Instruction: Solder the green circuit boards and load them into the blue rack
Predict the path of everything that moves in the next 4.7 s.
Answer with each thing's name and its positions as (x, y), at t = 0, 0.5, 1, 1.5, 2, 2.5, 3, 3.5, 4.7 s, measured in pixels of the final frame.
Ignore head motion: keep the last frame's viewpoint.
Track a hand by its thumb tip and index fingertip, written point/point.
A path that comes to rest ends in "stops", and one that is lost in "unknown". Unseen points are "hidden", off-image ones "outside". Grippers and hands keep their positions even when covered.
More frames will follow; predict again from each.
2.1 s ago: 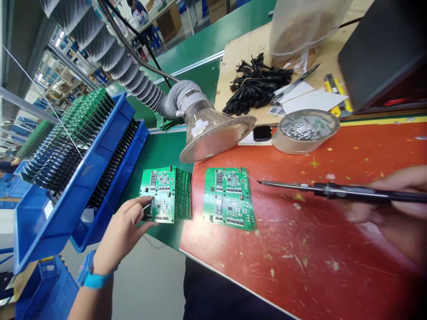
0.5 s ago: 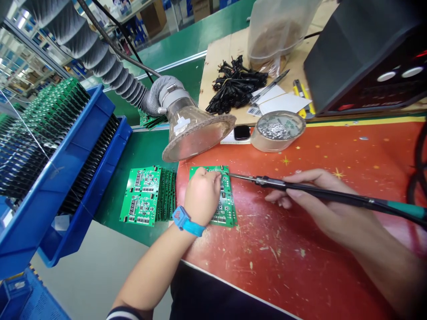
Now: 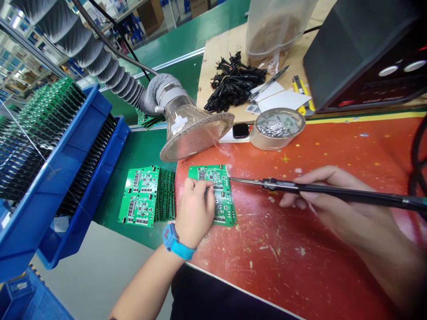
black soldering iron: (320, 190) (317, 192) (318, 194) (314, 194) (315, 192) (314, 192) (316, 194) (318, 198) (322, 200)
left hand: (211, 188)/(213, 186) (215, 186)/(219, 183) (218, 188)/(221, 188) (201, 200)/(208, 189) (212, 202)/(214, 193) (212, 202)/(215, 193) (216, 200)/(217, 191) (217, 215)/(218, 206) (209, 225)/(219, 212)
right hand: (294, 189)/(297, 186) (289, 191)/(290, 188) (289, 194)/(289, 190) (292, 194)/(293, 191) (294, 191)/(297, 189) (292, 193)/(293, 190) (293, 191)/(294, 190) (298, 196)/(299, 197) (307, 198)/(304, 198)

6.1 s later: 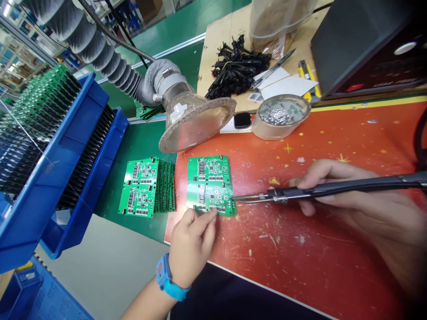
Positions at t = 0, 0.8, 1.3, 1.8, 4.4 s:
black soldering iron: (326, 189) (320, 192) (321, 191) hidden (316, 171)
green circuit board: (210, 185) (210, 185) (210, 185) (210, 185) (137, 189)
thin solder wire: (222, 205) (224, 208) (224, 206) (225, 208) (134, 253)
left hand: (210, 223)/(216, 210) (214, 221)/(220, 209) (214, 219)/(218, 209) (215, 216)/(218, 213) (131, 222)/(108, 228)
right hand: (313, 188)/(307, 190) (302, 191)/(298, 195) (306, 186)/(306, 194) unknown

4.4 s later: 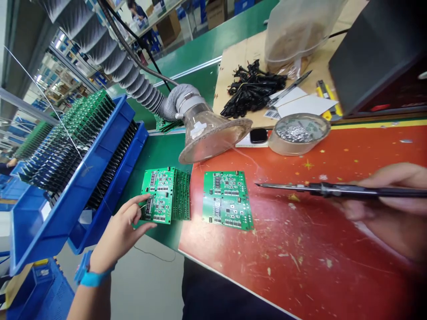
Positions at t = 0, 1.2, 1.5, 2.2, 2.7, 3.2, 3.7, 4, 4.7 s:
black soldering iron: (340, 190) (341, 195) (342, 196) (342, 196) (341, 197) (341, 198) (338, 198) (343, 196) (342, 197)
thin solder wire: (153, 255) hidden hidden hidden (231, 186) (232, 187) (232, 189) stops
left hand: (151, 225)/(132, 229) (229, 182)/(232, 182) (229, 182)/(232, 181) (229, 184)/(233, 185) (218, 196)/(224, 188) (223, 198)/(225, 193) (224, 199)/(225, 194) stops
right hand: (363, 191)/(365, 188) (304, 187)/(305, 188) (304, 188)/(306, 188) (305, 190)/(307, 189) (306, 192)/(309, 189) (304, 194)/(305, 191) (305, 195)/(306, 192) (311, 192)/(316, 190) unknown

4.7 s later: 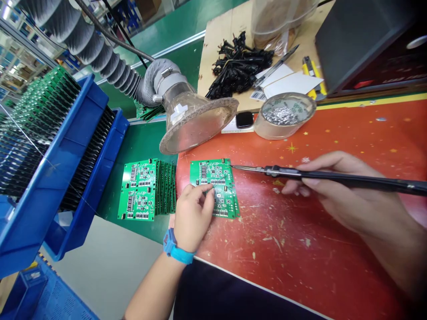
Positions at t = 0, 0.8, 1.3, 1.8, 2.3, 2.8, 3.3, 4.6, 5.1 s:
black soldering iron: (323, 180) (323, 181) (321, 182) (321, 183) (320, 182) (322, 185) (340, 214) (324, 230) (325, 235)
thin solder wire: (219, 181) (220, 181) (223, 180) (223, 182) (216, 183) (208, 188) (215, 202) (224, 199) (223, 210)
left hand: (211, 192)/(212, 187) (213, 190)/(215, 185) (216, 189)/(218, 184) (217, 189)/(219, 186) (209, 189)/(208, 194) (199, 202)/(202, 189) (206, 212)/(209, 205) (216, 208)/(218, 201) (215, 223)/(219, 211)

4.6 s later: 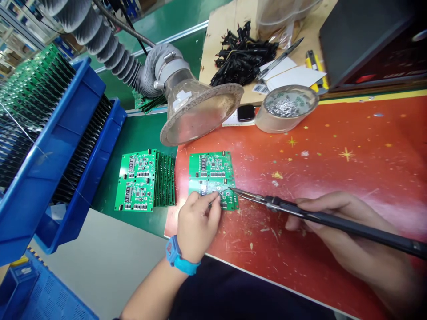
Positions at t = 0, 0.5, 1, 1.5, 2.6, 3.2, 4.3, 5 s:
black soldering iron: (324, 219) (324, 224) (325, 224) (324, 225) (326, 226) hidden (332, 219) (334, 220)
thin solder wire: (223, 190) (223, 201) (224, 201) (227, 201) hidden hidden (233, 195) (235, 203)
left hand: (216, 200)/(218, 193) (214, 214)/(218, 203) (216, 213)/(221, 202) (220, 213)/(223, 202) (220, 210)/(208, 210) (213, 209)/(205, 213) (229, 204)/(230, 199) (231, 209)/(234, 210)
right hand: (302, 215)/(304, 210) (312, 222)/(312, 219) (313, 221)/(311, 218) (313, 223)/(311, 221) (317, 226)/(311, 222) unknown

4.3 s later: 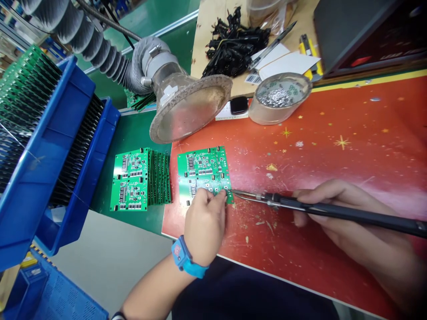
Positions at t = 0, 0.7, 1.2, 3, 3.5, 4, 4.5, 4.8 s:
black soldering iron: (324, 210) (324, 211) (323, 208) hidden (315, 203) (312, 200) (314, 195) (308, 190)
thin solder wire: (228, 190) (229, 198) (218, 191) (225, 184) (222, 179) (203, 162) (210, 175) (216, 167)
left hand: (223, 199)/(225, 194) (225, 204)/(229, 205) (210, 195)/(208, 198) (217, 190)/(220, 194) (214, 182)/(214, 187) (196, 178)/(200, 166) (203, 180)/(204, 179) (209, 174)/(211, 174)
right hand: (306, 208)/(309, 206) (316, 207)/(312, 208) (313, 206)/(312, 205) unknown

